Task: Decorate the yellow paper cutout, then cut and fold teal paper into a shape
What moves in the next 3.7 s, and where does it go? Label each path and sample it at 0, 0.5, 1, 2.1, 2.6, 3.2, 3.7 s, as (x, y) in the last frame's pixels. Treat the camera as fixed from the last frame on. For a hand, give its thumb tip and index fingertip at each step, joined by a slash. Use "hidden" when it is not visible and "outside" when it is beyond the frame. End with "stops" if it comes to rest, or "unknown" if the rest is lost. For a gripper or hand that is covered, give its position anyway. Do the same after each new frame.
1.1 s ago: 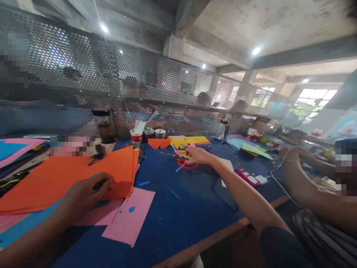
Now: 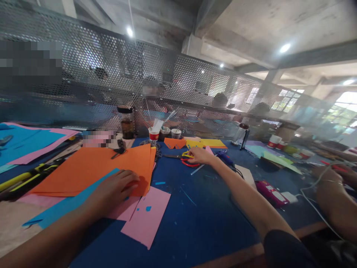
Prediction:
teal paper strip: (75, 199) (75, 199) (75, 199) (66, 207) (64, 208) stops
left hand: (136, 183)/(139, 183) (138, 187)/(142, 181) (141, 191)/(142, 181) (136, 177)/(133, 175) (131, 171)/(125, 174) (137, 175)/(131, 178) (133, 173)/(125, 182)

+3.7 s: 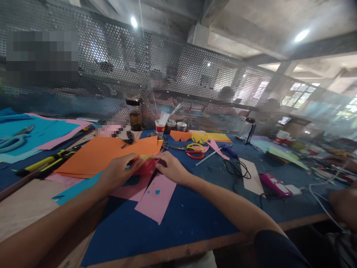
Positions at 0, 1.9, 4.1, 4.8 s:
teal paper strip: (86, 185) (113, 178) (126, 170) (122, 172)
left hand: (143, 159)/(135, 168) (122, 182)/(127, 172) (129, 171)/(131, 162) (150, 159)/(153, 161)
right hand: (157, 165)/(150, 160) (146, 183)/(147, 170) (188, 157)/(182, 156) (186, 171)/(179, 168)

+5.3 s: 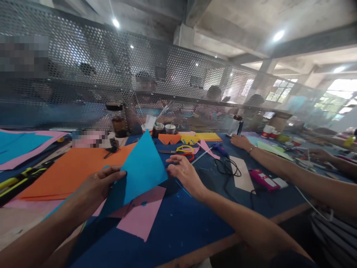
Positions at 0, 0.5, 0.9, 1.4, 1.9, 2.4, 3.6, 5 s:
teal paper triangle: (139, 171) (142, 171) (144, 174) (145, 175) (146, 179) (146, 179) (148, 187) (152, 184)
left hand: (127, 172)/(123, 171) (129, 173)/(125, 170) (132, 178)/(128, 174) (136, 180)/(130, 182) (134, 178)/(130, 181) (135, 178)/(130, 183) (129, 172)/(126, 178) (142, 183)/(134, 188)
right hand: (167, 167)/(169, 159) (161, 177)/(165, 170) (166, 169)/(168, 171) (169, 166)/(170, 170) (170, 164)/(171, 168) (171, 164)/(171, 169) (170, 167)/(170, 173) (172, 163)/(170, 170)

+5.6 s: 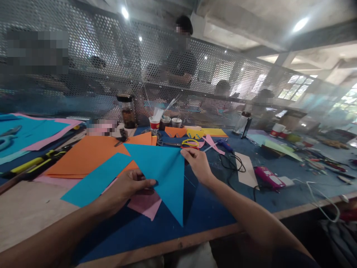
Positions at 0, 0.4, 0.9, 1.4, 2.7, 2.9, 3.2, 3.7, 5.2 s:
teal paper triangle: (163, 173) (164, 171) (165, 169) (165, 168) (166, 168) (164, 167) (166, 166) (164, 164) (164, 161)
left hand: (159, 182)/(150, 184) (158, 178)/(150, 182) (163, 179)/(153, 190) (163, 188)/(153, 189) (167, 194)/(155, 193) (167, 196)/(154, 192) (166, 200)/(154, 192) (167, 198)/(152, 196) (167, 206)/(156, 200)
right hand: (181, 151)/(178, 156) (182, 149)/(180, 154) (185, 147)/(181, 151) (185, 146)/(182, 151) (186, 146)/(183, 151) (186, 146)/(183, 151) (186, 146)/(182, 150) (186, 145)/(183, 149) (188, 144)/(185, 148)

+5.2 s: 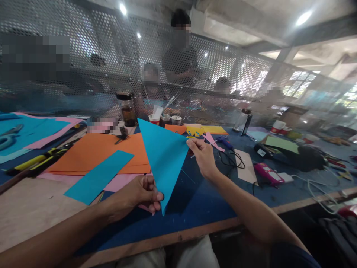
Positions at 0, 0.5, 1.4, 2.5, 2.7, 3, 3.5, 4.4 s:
teal paper triangle: (163, 157) (164, 157) (166, 152) (171, 149) (170, 148) (170, 146) (168, 147) (160, 158)
left hand: (166, 201)/(156, 195) (165, 203)/(157, 200) (167, 207)/(161, 197) (159, 180)/(164, 188) (161, 177)/(162, 188) (161, 178)/(155, 184) (158, 174)/(154, 181) (151, 167)/(153, 162)

